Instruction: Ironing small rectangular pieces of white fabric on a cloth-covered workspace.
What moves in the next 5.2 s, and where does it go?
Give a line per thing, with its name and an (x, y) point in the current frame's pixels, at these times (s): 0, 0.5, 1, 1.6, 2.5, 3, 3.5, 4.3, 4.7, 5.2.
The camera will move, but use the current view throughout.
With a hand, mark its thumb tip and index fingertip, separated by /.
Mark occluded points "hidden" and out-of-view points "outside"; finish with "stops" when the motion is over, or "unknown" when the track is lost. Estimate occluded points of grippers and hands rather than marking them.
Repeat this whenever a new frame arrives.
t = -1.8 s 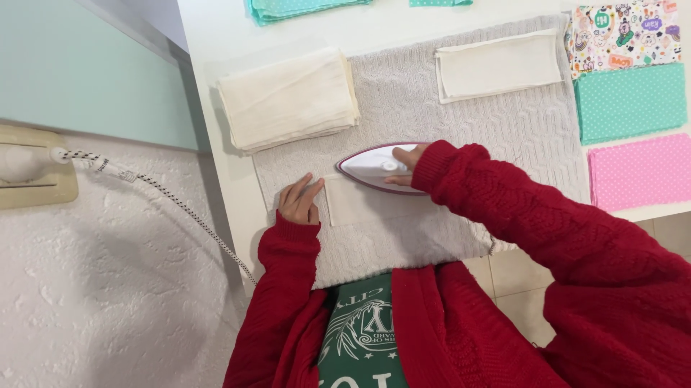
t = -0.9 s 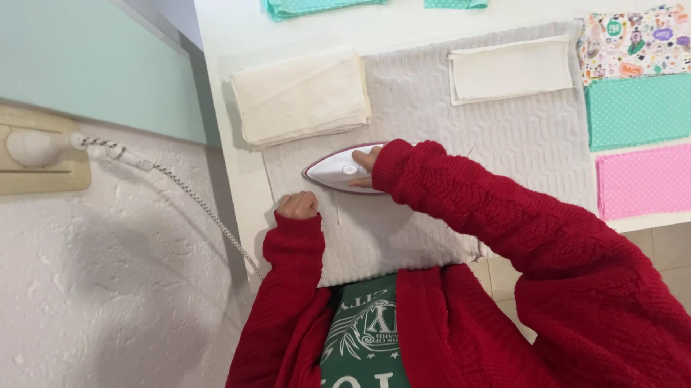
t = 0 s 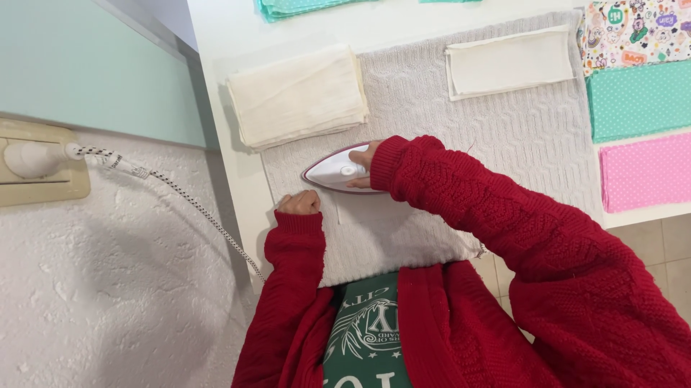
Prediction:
white and maroon iron: (368, 168) (369, 168) (368, 168) (367, 168) (368, 167) (368, 167) (386, 167) (458, 168) (481, 170) (526, 178)
white rectangular fabric piece: (389, 200) (389, 200) (389, 200) (389, 200) (389, 200) (389, 200) (389, 200) (389, 200) (389, 200) (404, 184)
left hand: (313, 191)/(313, 209) (313, 190)/(313, 209) (314, 190)/(313, 209) (313, 190)/(312, 208) (314, 189)/(312, 207) (314, 190)/(312, 208) (314, 195)/(326, 185) (321, 193)/(332, 173) (341, 173)/(343, 166) (421, 161)/(419, 153)
right hand: (349, 183)/(361, 165) (349, 183)/(362, 166) (349, 183)/(360, 166) (348, 183)/(360, 165) (349, 182)/(360, 165) (349, 182)/(360, 164) (368, 179)/(383, 163) (441, 167)/(457, 155) (465, 165)/(484, 155) (518, 167)/(545, 157)

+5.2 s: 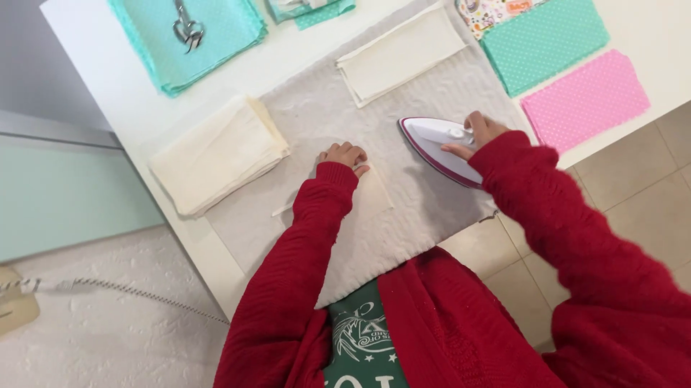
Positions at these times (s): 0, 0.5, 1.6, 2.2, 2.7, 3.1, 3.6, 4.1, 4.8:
white rectangular fabric piece: (355, 194) (359, 210) (333, 211) (340, 211) (342, 211) (339, 209) (339, 207) (336, 206) (319, 204)
left hand: (365, 167)/(361, 160) (375, 182)/(373, 168) (299, 227)/(292, 219) (291, 205)/(289, 202) (290, 202)/(292, 199) (376, 201)/(369, 172) stops
right hand: (446, 144)/(467, 125) (403, 203)/(383, 169) (382, 208)/(387, 191) (385, 175)/(385, 169) (388, 169)/(387, 171) (386, 172)/(384, 174) (385, 172)/(385, 175) (393, 172)/(384, 174) (460, 139)/(479, 111)

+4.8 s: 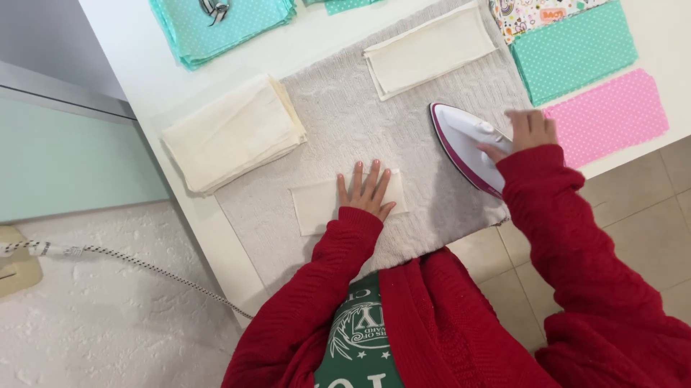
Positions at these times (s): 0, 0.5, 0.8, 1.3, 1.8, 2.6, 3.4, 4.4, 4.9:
white and maroon iron: (486, 151) (464, 180) (459, 173) (446, 166) (436, 160) (424, 160) (400, 166) (361, 175) (343, 182)
left hand: (392, 201)/(388, 172) (388, 198)/(387, 171) (384, 194)/(378, 167) (367, 177)/(363, 173) (362, 171)/(361, 175) (352, 172)/(351, 178) (323, 181)/(322, 185) (290, 191)/(292, 193) (261, 199)/(263, 194)
right hand: (481, 145)/(503, 119) (448, 188)/(467, 171) (444, 183)/(463, 166) (432, 179)/(449, 160) (423, 175)/(440, 155) (413, 174)/(429, 155) (388, 183)/(403, 162) (342, 191)/(361, 172) (323, 197)/(344, 177)

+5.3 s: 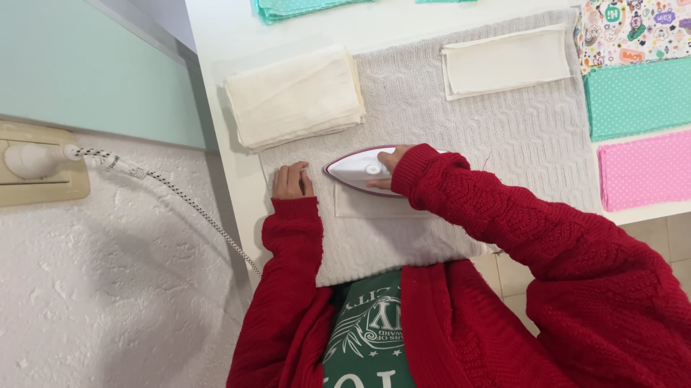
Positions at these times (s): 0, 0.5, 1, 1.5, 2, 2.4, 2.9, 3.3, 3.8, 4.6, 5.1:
white and maroon iron: (389, 171) (389, 170) (389, 169) (389, 170) (389, 169) (388, 169) (413, 171) (454, 171) (489, 178) (458, 169) (430, 167)
left hand: (303, 169)/(307, 165) (302, 170)/(307, 165) (303, 169)/(307, 165) (303, 169)/(307, 164) (303, 169)/(307, 164) (303, 169)/(307, 163) (346, 195)/(347, 174) (345, 194)/(347, 171) (337, 178)/(341, 169) (347, 174)/(334, 174) (342, 169)/(334, 172)
right hand: (368, 181)/(390, 167) (368, 181)/(389, 166) (367, 182)/(389, 166) (368, 182)/(389, 166) (367, 182)/(389, 166) (366, 181)/(388, 166) (390, 175)/(414, 166) (432, 171)/(457, 165) (468, 173)/(491, 165) (438, 180)/(455, 166) (413, 182)/(429, 168)

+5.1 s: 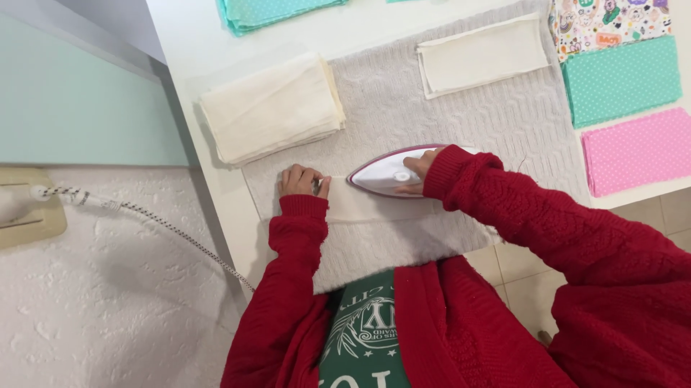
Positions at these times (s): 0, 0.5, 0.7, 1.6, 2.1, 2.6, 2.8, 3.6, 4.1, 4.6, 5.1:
white and maroon iron: (415, 171) (403, 174) (393, 177) (359, 178) (363, 184) (410, 179) (442, 178) (504, 170) stops
white rectangular fabric piece: (377, 202) (377, 202) (377, 202) (377, 202) (377, 202) (377, 202) (377, 202) (376, 197) (363, 179) (474, 72) (490, 45)
left hand: (328, 178)/(320, 182) (324, 177)/(317, 182) (317, 179)/(311, 182) (284, 195)/(286, 189) (287, 193)/(290, 188) (330, 208)/(330, 184) (325, 188)/(327, 176) (332, 180)/(323, 179) (323, 164)/(318, 146) (413, 62)/(412, 39) (388, 58)/(389, 43)
right hand: (399, 187)/(415, 171) (383, 187)/(402, 172) (373, 190)/(393, 173) (336, 190)/(357, 170) (341, 190)/(357, 167) (391, 180)/(412, 165) (423, 176)/(445, 166) (401, 176)/(413, 144) (414, 174)/(410, 159) (532, 40)/(537, 31) (558, 25)/(575, 0)

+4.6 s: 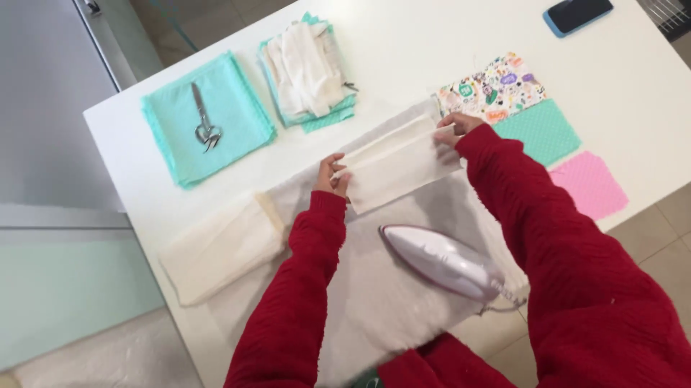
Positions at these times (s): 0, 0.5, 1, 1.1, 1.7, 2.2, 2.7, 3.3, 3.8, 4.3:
white rectangular fabric piece: (399, 167) (405, 144) stops
white rectangular fabric piece: (221, 248) (221, 248) (221, 248) (221, 248) (227, 233) (253, 247) (239, 287) (329, 284) (340, 297) (340, 297)
cream rectangular fabric piece: hidden hidden hidden hidden hidden hidden (237, 269) (237, 269) (237, 269) (237, 251)
left hand: (344, 174)/(337, 157) (318, 181)/(315, 170) (283, 230)/(274, 217) (281, 233)/(272, 217) (234, 234)/(234, 236) (284, 255)/(278, 254) (285, 312)/(282, 300) (300, 293)/(268, 281) (219, 256)/(198, 251) (189, 233)/(181, 237)
right hand: (433, 136)/(436, 127) (451, 118)/(456, 98) (472, 216)/(476, 205) (470, 227)/(477, 214) (388, 286)/(381, 281) (345, 274)/(337, 274) (334, 278)/(318, 271) (366, 279)/(372, 255) (396, 289)/(392, 259) (423, 275)/(423, 258)

